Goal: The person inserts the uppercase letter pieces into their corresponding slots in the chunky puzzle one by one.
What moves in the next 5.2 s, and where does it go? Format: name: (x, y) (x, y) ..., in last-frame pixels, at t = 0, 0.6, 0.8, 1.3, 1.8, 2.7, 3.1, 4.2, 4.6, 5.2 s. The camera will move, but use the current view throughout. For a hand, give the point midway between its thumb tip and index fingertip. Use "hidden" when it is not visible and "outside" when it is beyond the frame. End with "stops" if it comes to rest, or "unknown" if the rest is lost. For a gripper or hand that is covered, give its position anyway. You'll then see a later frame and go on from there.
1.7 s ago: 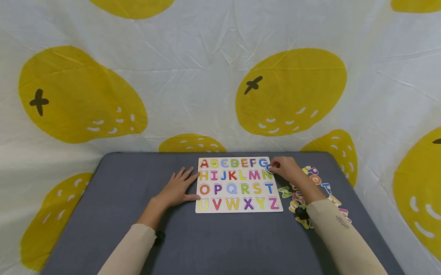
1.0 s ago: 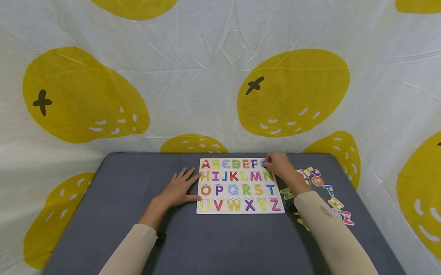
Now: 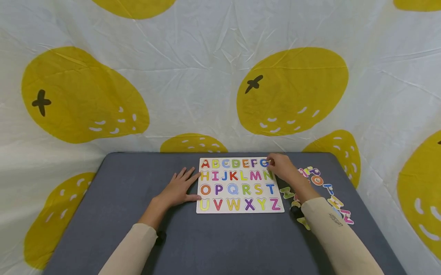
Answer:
yellow letter H piece: (336, 202) (336, 202) (336, 202) (336, 202) (334, 202) (330, 196) (315, 189) (250, 172) (230, 172) (204, 173)
right hand: (272, 164) (300, 175) (312, 180) (330, 193) (337, 203) (334, 199) (319, 190) (253, 173) (232, 174) (208, 176)

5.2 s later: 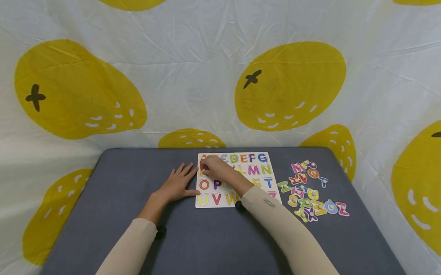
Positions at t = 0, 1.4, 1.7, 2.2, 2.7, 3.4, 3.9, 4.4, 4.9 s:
pink letter I piece: (298, 192) (298, 192) (298, 192) (298, 192) (296, 190) (295, 187) (279, 180) (249, 171) (220, 171)
right hand: (206, 172) (239, 165) (265, 166) (296, 178) (302, 193) (300, 189) (284, 179) (251, 172) (222, 169)

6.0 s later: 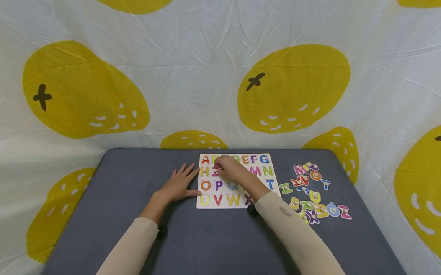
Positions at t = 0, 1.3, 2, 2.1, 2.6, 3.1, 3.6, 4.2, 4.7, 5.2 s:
blue letter J piece: (303, 189) (303, 189) (303, 189) (302, 189) (295, 183) (270, 178) (246, 173) (226, 172) stops
right hand: (220, 170) (292, 176) (306, 190) (307, 191) (299, 184) (275, 180) (249, 175) (229, 173) stops

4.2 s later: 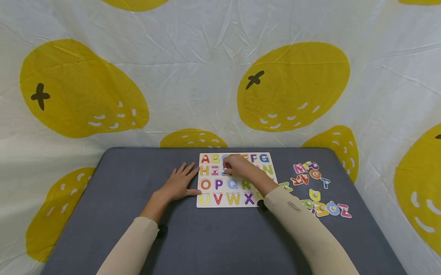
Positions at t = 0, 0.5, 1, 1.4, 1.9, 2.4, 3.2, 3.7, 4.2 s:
red letter K piece: (296, 180) (296, 180) (296, 180) (296, 180) (296, 180) (296, 181) (287, 175) (262, 170) (238, 171)
right hand: (229, 172) (228, 172) (230, 171) (248, 169) (283, 176) (299, 182) (292, 177) (266, 174) (245, 174)

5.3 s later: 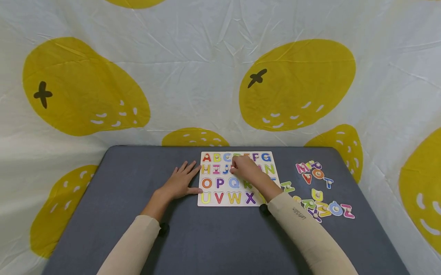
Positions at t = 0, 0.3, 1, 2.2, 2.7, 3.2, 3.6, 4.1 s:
yellow-green letter L piece: (309, 164) (309, 164) (309, 164) (309, 164) (304, 163) (281, 167) (262, 169) (246, 170)
right hand: (236, 170) (243, 166) (279, 167) (315, 164) (309, 162) (285, 166) (265, 170) (248, 171)

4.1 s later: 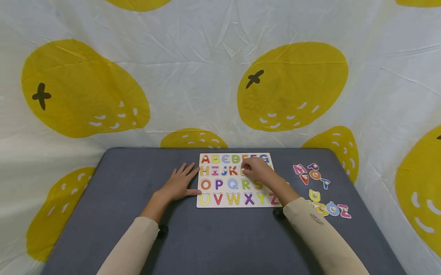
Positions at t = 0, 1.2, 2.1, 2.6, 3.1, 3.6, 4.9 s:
pink letter M piece: (300, 169) (300, 169) (298, 170) (299, 169) (289, 168) (270, 170) (254, 171)
right hand: (247, 172) (257, 169) (304, 169) (304, 169) (295, 168) (275, 169) (259, 169)

